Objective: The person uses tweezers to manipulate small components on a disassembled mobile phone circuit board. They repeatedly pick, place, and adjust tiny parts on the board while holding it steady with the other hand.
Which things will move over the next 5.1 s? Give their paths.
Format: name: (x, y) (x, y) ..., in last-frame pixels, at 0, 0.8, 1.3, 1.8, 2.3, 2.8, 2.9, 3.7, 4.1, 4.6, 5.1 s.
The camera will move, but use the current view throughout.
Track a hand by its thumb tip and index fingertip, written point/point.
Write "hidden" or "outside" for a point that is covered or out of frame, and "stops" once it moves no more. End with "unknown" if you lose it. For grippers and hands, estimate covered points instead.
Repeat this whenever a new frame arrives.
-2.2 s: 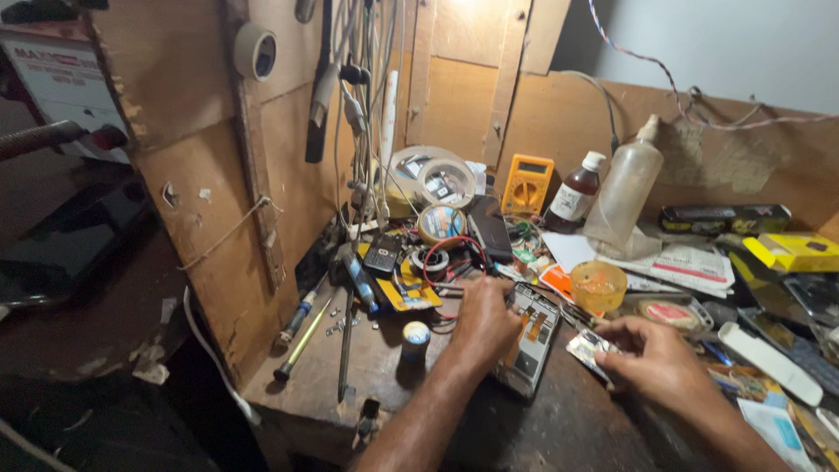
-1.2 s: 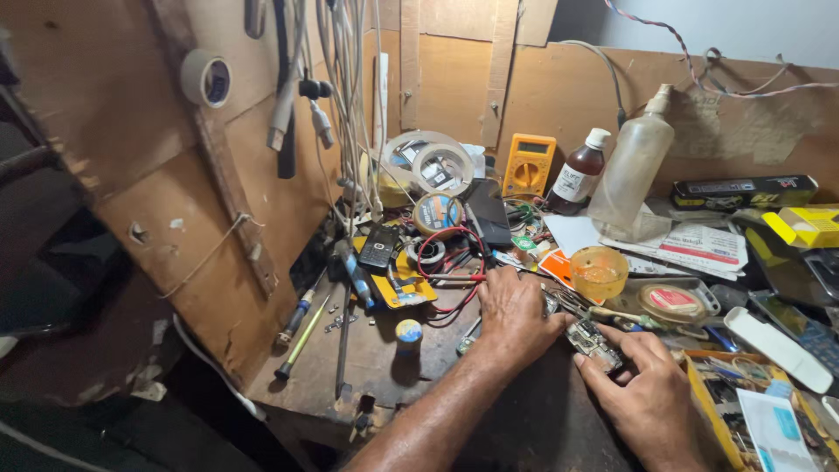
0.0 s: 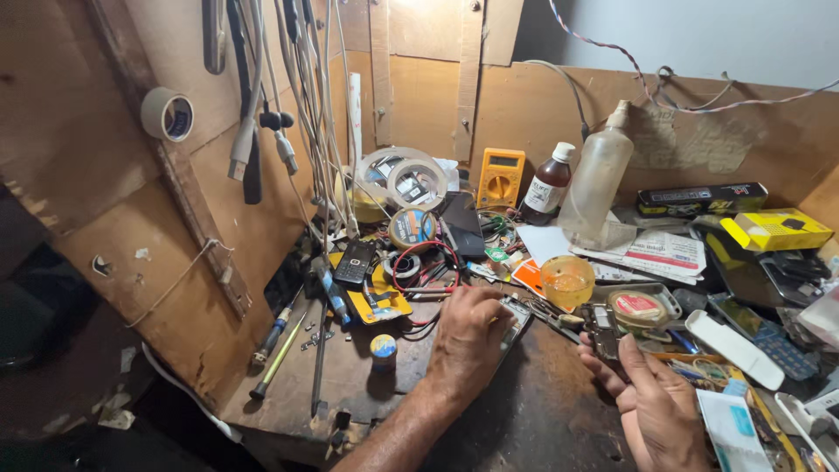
small phone circuit board: (602, 330) (598, 333) (529, 312) (509, 305) (505, 306) stops
left hand: (510, 321)/(504, 318) (501, 340)/(498, 343) (519, 359)/(503, 350) (519, 355)/(504, 351) stops
right hand: (627, 344)/(600, 337) (627, 349)/(607, 335) (539, 325)/(549, 290) (520, 321)/(526, 288) (520, 327)/(515, 305) (523, 329)/(511, 306) stops

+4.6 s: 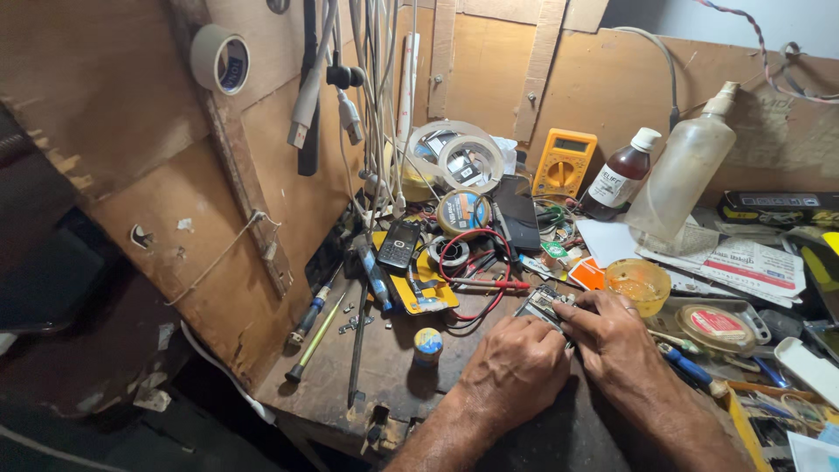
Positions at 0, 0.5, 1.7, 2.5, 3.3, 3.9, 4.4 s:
right hand: (569, 331)/(555, 303) (572, 332)/(556, 304) (573, 340)/(546, 294) (564, 338)/(542, 297) (566, 351)/(555, 298) (559, 349)/(540, 309) (580, 343)/(573, 285)

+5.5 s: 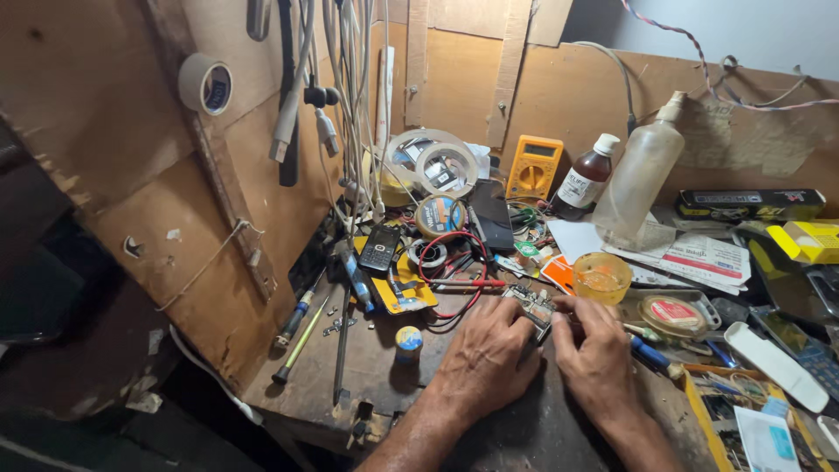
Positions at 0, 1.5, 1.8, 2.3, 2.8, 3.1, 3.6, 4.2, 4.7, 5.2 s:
right hand: (558, 317)/(559, 302) (543, 327)/(551, 308) (550, 337)/(538, 320) (543, 323)/(548, 308) (541, 321)/(547, 317) (542, 321)/(554, 320) (542, 322)/(549, 318) (541, 325)/(547, 314) (545, 327)/(543, 306) (557, 323)/(561, 304)

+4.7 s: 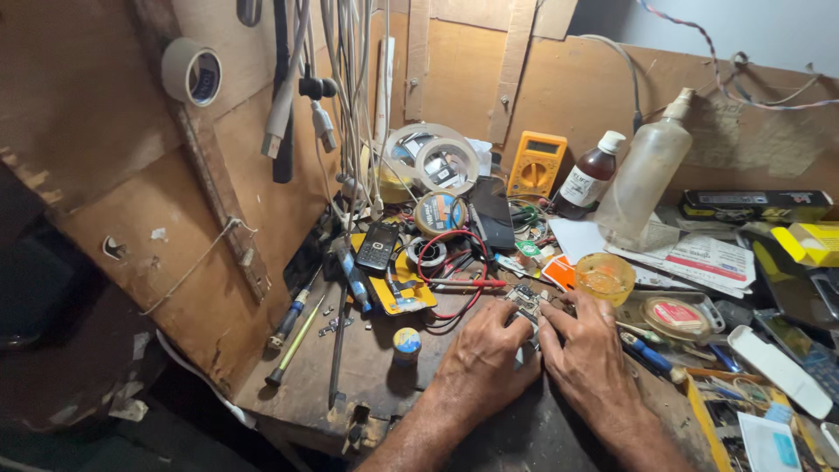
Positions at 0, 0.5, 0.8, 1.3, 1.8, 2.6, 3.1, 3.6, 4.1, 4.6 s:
opened smartphone chassis with orange flex cables: (511, 333) (513, 335) (515, 339) (517, 334) (520, 343) (523, 354) (524, 357) (530, 357) (532, 349) (531, 350)
left hand: (533, 357)/(528, 330) (531, 357)/(521, 336) (532, 359)/(516, 296) (534, 354)/(489, 274) (539, 330)/(505, 279) (526, 295)/(525, 290) (528, 279)/(530, 292) (532, 313)/(534, 301) (526, 315)/(533, 297) (525, 316)/(532, 297)
right hand: (544, 327)/(542, 306) (557, 324)/(562, 305) (555, 321)/(562, 305) (567, 311)/(576, 301) (556, 305)/(551, 296) (556, 311)/(551, 301) (557, 311)/(551, 301) (565, 310)/(562, 297) (550, 320)/(562, 292) (551, 322)/(571, 299)

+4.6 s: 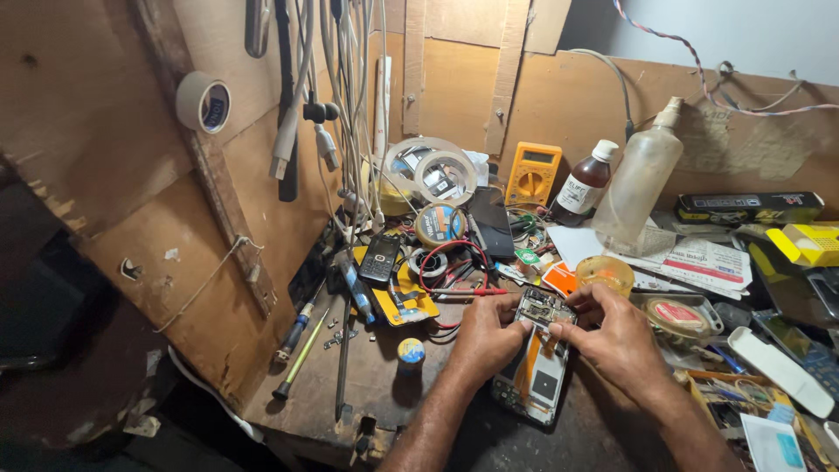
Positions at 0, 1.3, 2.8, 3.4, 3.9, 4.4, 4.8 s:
small phone circuit board: (545, 311) (562, 318) (549, 316) stops
right hand: (554, 328)/(572, 305) (586, 330)/(586, 309) (558, 338)/(569, 306) (556, 337)/(571, 313) (563, 338)/(569, 309) (562, 338)/(570, 308) (556, 336)/(567, 312)

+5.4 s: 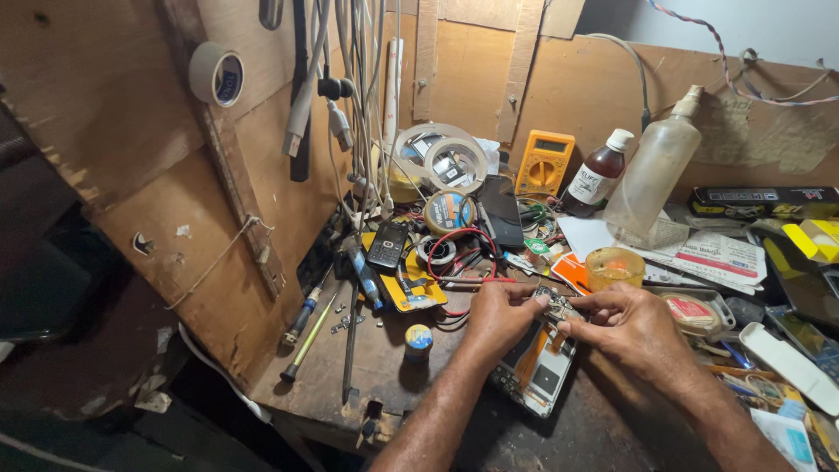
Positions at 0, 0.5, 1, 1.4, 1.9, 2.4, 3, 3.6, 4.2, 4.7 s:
left hand: (548, 300)/(540, 289) (542, 306)/(540, 294) (537, 309)/(537, 296) (538, 303)/(538, 289) (539, 302)/(543, 289) (544, 296)/(539, 295) (542, 316)/(542, 294) (539, 299)/(542, 300) (531, 307)/(539, 289) (545, 331)/(532, 286)
right hand: (560, 329)/(575, 306) (562, 335)/(570, 309) (556, 333)/(567, 308) (583, 318)/(589, 293) (575, 308)/(570, 314) (574, 315)/(570, 315) (568, 313)/(562, 309) (568, 313)/(561, 304) (580, 315)/(572, 308) (582, 316)/(580, 302)

